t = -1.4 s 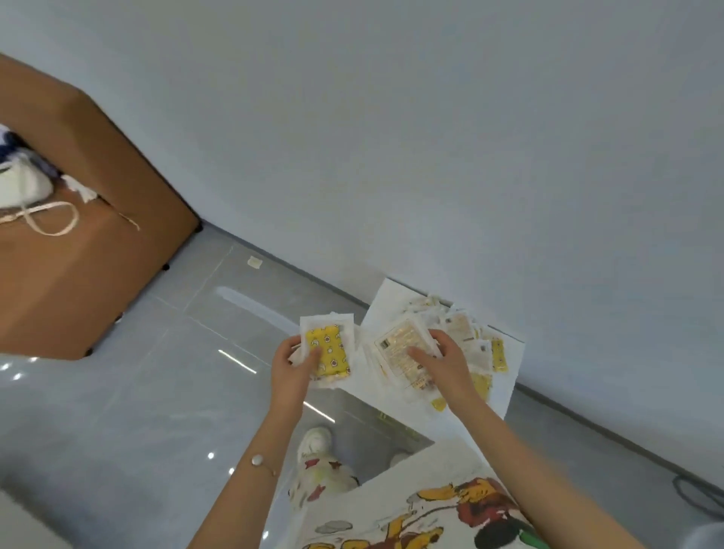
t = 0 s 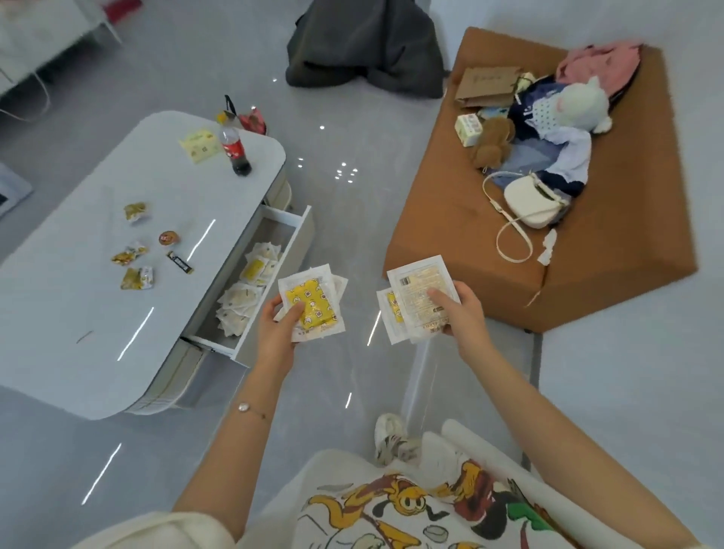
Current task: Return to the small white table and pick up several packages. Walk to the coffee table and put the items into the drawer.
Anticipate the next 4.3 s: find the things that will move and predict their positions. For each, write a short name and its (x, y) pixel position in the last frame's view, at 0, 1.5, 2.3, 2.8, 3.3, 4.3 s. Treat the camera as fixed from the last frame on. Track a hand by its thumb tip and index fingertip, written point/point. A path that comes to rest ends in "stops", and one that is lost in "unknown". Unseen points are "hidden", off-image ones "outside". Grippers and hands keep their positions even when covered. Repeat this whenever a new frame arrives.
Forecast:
bunch of yellow and white packets: (311, 303) (227, 319) (209, 312) (209, 312) hidden hidden
bunch of packets with beige printed top: (419, 299) (255, 274) (212, 221) hidden hidden hidden
left hand: (304, 305)/(291, 297) (227, 322)/(221, 329) (172, 254)/(146, 260) (89, 305)/(30, 329) outside outside
right hand: (431, 290)/(432, 286) (250, 268)/(251, 267) (182, 215)/(168, 208) (70, 244)/(25, 248) (32, 485)/outside outside

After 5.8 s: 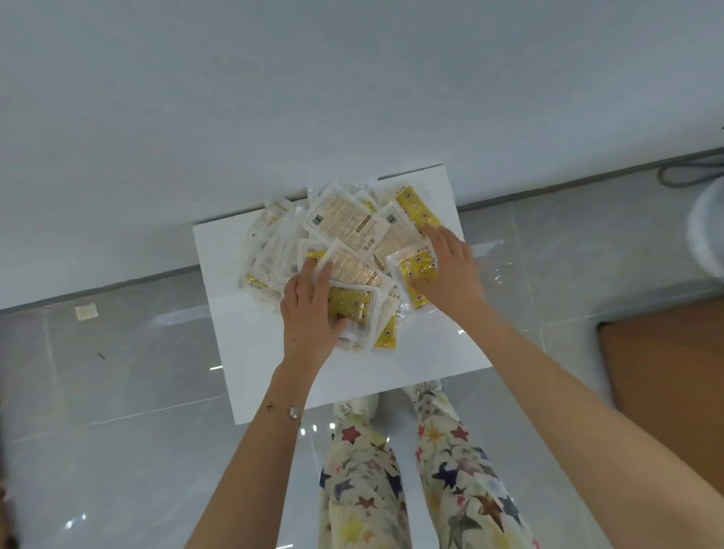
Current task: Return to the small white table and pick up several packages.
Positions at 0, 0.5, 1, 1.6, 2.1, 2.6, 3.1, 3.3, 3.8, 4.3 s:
bunch of packets with dark yellow top: (348, 306) (348, 296) (348, 313) (298, 324) outside hidden outside outside outside outside
bunch of yellow and white packets: (416, 272) (410, 267) (422, 270) (453, 280) (130, 517) hidden outside outside outside outside
left hand: (346, 319)/(327, 264) (347, 312)/(315, 284) (332, 318)/(320, 304) (283, 339)/(258, 322) outside unknown
right hand: (410, 276)/(428, 227) (404, 269)/(419, 223) (412, 261)/(420, 246) (454, 263)/(453, 252) outside/(81, 410) unknown

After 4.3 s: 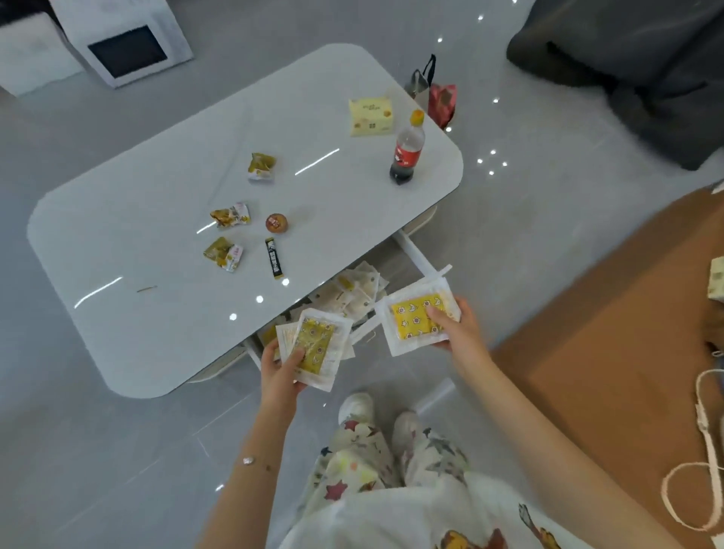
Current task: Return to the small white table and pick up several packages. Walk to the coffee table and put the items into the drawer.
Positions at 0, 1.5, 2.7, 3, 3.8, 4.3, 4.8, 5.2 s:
bunch of packets with dark yellow top: (316, 346) (290, 335) stops
bunch of yellow and white packets: (417, 316) (341, 303) stops
left hand: (302, 352)/(288, 338) (264, 332)/(242, 315) outside outside unknown
right hand: (424, 309)/(434, 300) (320, 275)/(299, 259) outside outside unknown

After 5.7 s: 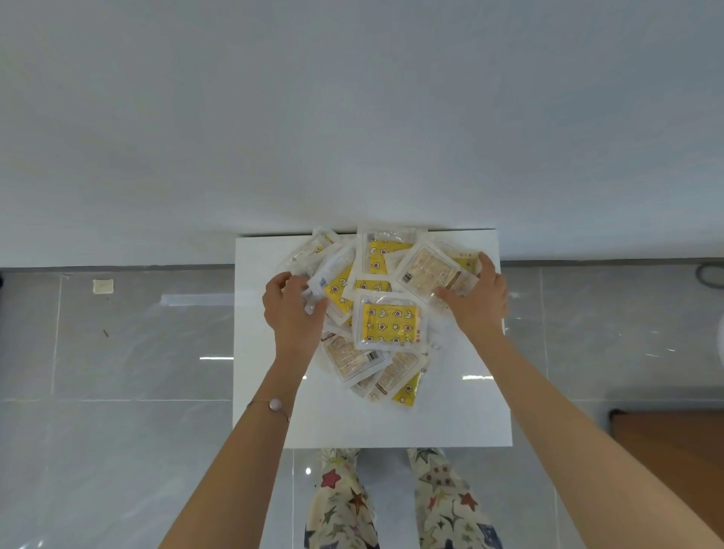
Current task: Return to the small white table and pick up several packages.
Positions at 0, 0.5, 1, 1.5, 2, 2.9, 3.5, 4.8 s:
fanned bunch of yellow and white packets: (329, 283) (314, 295) (252, 338) outside outside hidden outside outside
bunch of packets with beige printed top: (432, 273) (460, 288) (446, 336) outside hidden hidden hidden outside
left hand: (325, 300)/(306, 285) (281, 304)/(281, 306) (197, 377)/(190, 375) outside unknown
right hand: (436, 287)/(483, 255) (468, 299)/(490, 285) (456, 335)/(478, 303) outside/(131, 477) unknown

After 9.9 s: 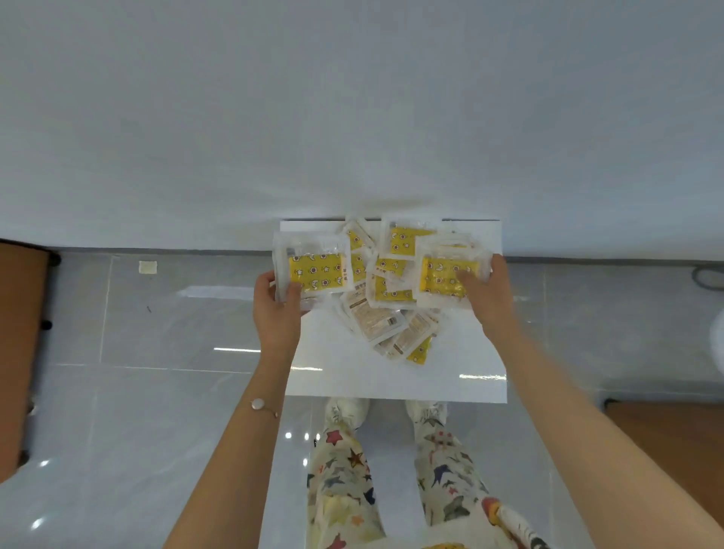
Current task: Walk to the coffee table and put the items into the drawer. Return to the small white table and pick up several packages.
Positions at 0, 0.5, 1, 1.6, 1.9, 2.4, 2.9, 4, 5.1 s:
bunch of yellow and white packets: (315, 269) (114, 411) outside outside outside outside outside outside outside
bunch of yellow and white packets: (450, 274) (308, 330) outside outside outside outside outside outside outside
left hand: (294, 284)/(283, 275) (81, 451)/(52, 438) outside outside outside outside outside outside unknown
right hand: (458, 269)/(471, 258) (314, 316)/(334, 264) outside outside outside outside outside outside unknown

